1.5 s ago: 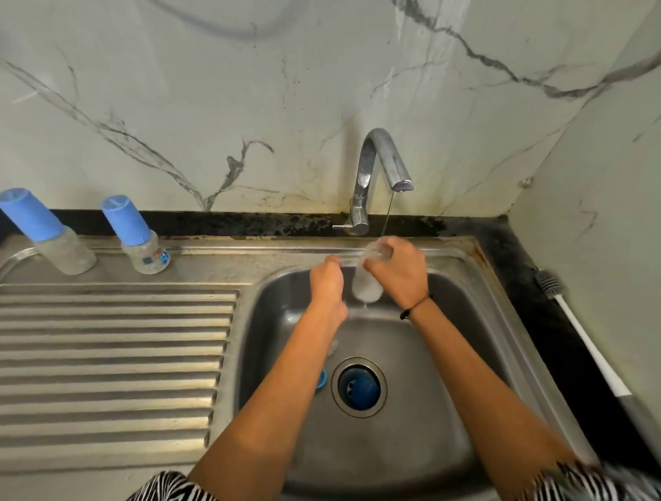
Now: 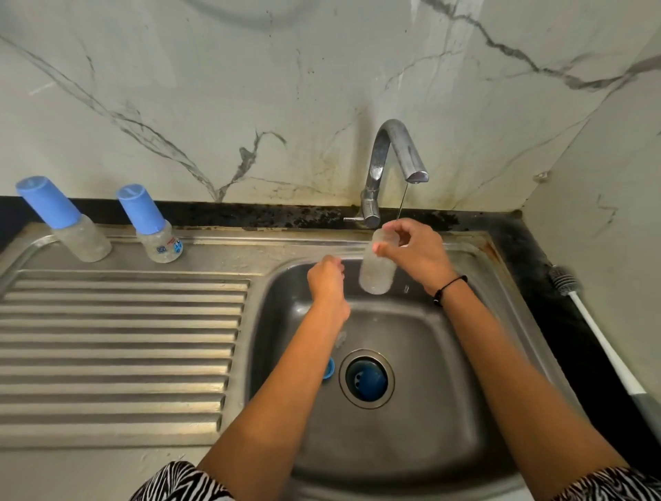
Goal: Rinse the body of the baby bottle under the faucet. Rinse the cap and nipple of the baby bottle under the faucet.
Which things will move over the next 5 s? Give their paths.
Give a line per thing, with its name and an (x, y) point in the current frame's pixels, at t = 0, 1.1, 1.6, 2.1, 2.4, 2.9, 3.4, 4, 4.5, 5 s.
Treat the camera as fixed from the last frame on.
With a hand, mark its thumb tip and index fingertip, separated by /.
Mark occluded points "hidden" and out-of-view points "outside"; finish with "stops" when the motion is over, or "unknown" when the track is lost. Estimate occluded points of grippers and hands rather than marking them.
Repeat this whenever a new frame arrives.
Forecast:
clear baby bottle body: (379, 263) (389, 249) (380, 248) (373, 283) (361, 256) (337, 259) (105, 329) outside outside outside
left hand: (337, 263)/(347, 262) (348, 246)/(355, 247) (349, 260)/(357, 258) (345, 271)/(351, 269) (341, 259)/(337, 261) (339, 266)/(319, 253) (83, 365)/(77, 336) outside outside (70, 460)/(100, 404)
right hand: (372, 243)/(379, 229) (388, 235)/(399, 220) (383, 239)/(391, 229) (380, 264)/(381, 261) (385, 257)/(387, 251) (339, 294)/(351, 254) (80, 381)/(96, 324) outside outside (110, 428)/(106, 401)

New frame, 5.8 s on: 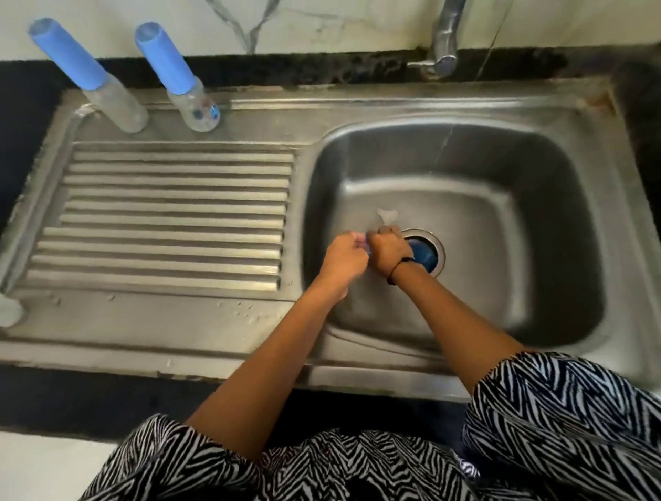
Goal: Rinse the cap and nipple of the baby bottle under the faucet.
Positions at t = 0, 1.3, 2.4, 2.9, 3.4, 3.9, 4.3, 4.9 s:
light blue screw ring: (369, 244) (460, 73) (473, 69) (463, 104) (459, 115) (485, 103) (477, 91) (469, 92)
left hand: (358, 254)/(367, 242) (453, 47)/(472, 69) (462, 36)/(488, 60) (456, 100)/(475, 98) (444, 114)/(467, 110) (477, 92)/(490, 91) (483, 72)/(487, 47) (502, 29)/(494, 63)
right hand: (368, 250)/(369, 241) (459, 82)/(450, 95) (470, 77)/(466, 78) (463, 115)/(464, 82) (468, 130)/(459, 109) (468, 102)/(478, 92) (481, 78)/(473, 73) (489, 26)/(450, 64)

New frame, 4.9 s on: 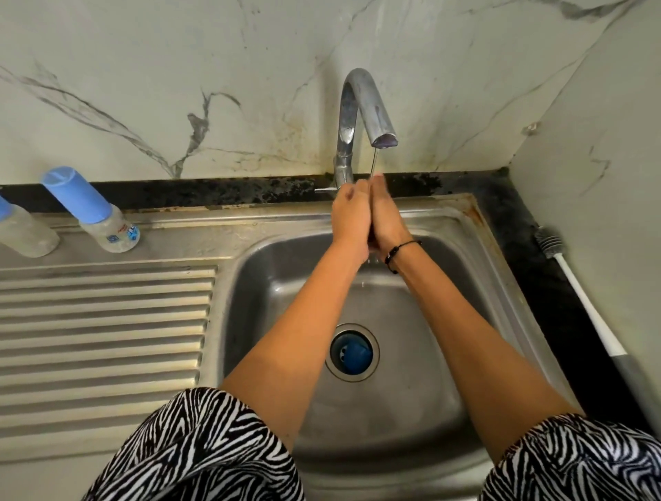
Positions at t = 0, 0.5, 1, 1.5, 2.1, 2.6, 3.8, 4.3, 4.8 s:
light blue screw ring: (364, 214) (359, 214) (365, 221) (358, 239) (361, 221) (355, 226) (61, 453) outside outside
left hand: (376, 173)/(376, 195) (343, 203)/(371, 208) (347, 208)/(373, 211) (339, 227)/(363, 232) (356, 220)/(369, 219) (352, 219)/(357, 231) (65, 446)/(93, 427) outside outside
right hand: (365, 172)/(341, 197) (346, 220)/(365, 179) (353, 228)/(361, 196) (344, 247)/(352, 219) (354, 220)/(359, 212) (362, 200)/(352, 226) (94, 421)/(104, 389) outside outside

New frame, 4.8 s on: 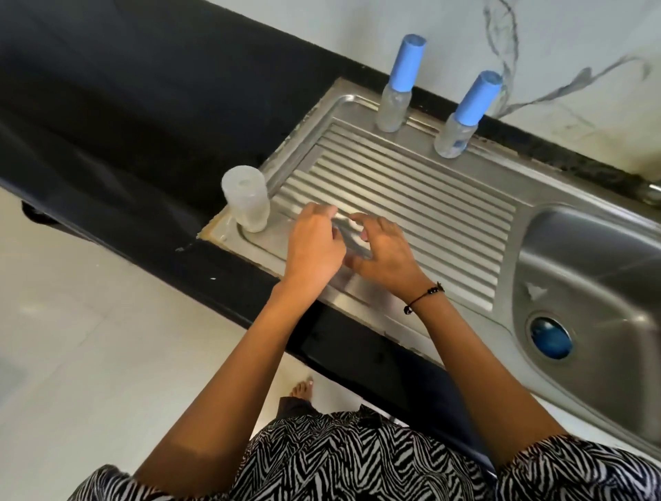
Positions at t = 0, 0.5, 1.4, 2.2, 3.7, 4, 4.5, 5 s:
clear silicone nipple: (535, 291) hidden hidden outside outside outside outside outside
left hand: (327, 225)/(335, 211) (549, 295)/(554, 280) (556, 281)/(575, 285) outside outside outside outside outside
right hand: (343, 256)/(350, 216) (546, 309)/(542, 292) (543, 290)/(547, 279) outside outside outside outside outside

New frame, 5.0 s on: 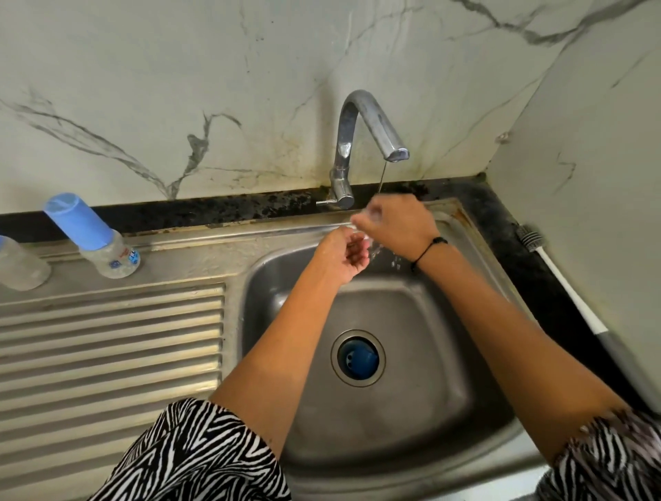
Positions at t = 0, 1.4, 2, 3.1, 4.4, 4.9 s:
clear silicone nipple: (371, 214) (365, 218) (374, 218) (291, 353) hidden outside
left hand: (358, 238)/(365, 239) (366, 248)/(375, 243) (372, 213)/(378, 204) (259, 390)/(277, 383) (54, 450)/(80, 423) (319, 374)/(330, 370)
right hand: (354, 211)/(371, 218) (357, 210)/(363, 207) (373, 218)/(377, 216) (294, 346)/(292, 345) (143, 455)/(133, 418) (356, 357)/(355, 351)

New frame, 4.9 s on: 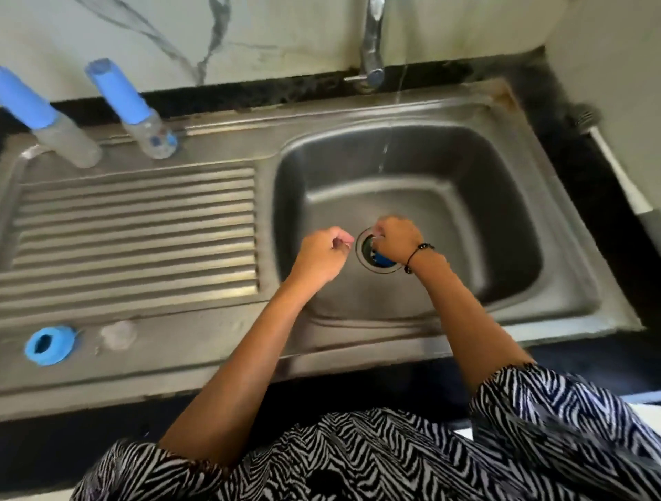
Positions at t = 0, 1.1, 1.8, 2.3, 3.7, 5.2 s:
dark blue bottle cap: (382, 256) (388, 93) (388, 85) (403, 70) (402, 81) (405, 86)
left hand: (343, 242)/(353, 241) (396, 68)/(395, 76) (372, 52)/(385, 75) (385, 48)/(400, 59) (363, 108)/(382, 119) (391, 92)/(403, 97)
right hand: (379, 237)/(379, 235) (402, 75)/(390, 81) (385, 105)/(381, 99) (400, 81)/(399, 88) (405, 100)/(402, 102) (384, 68)/(393, 62)

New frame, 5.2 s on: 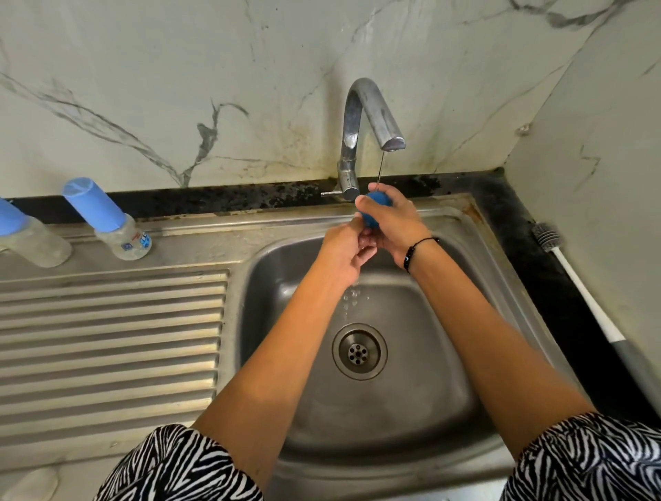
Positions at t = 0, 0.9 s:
dark blue bottle cap: (377, 208) (364, 234)
left hand: (363, 215)/(374, 222) (340, 241)/(346, 228)
right hand: (355, 198)/(365, 189) (354, 249)/(367, 219)

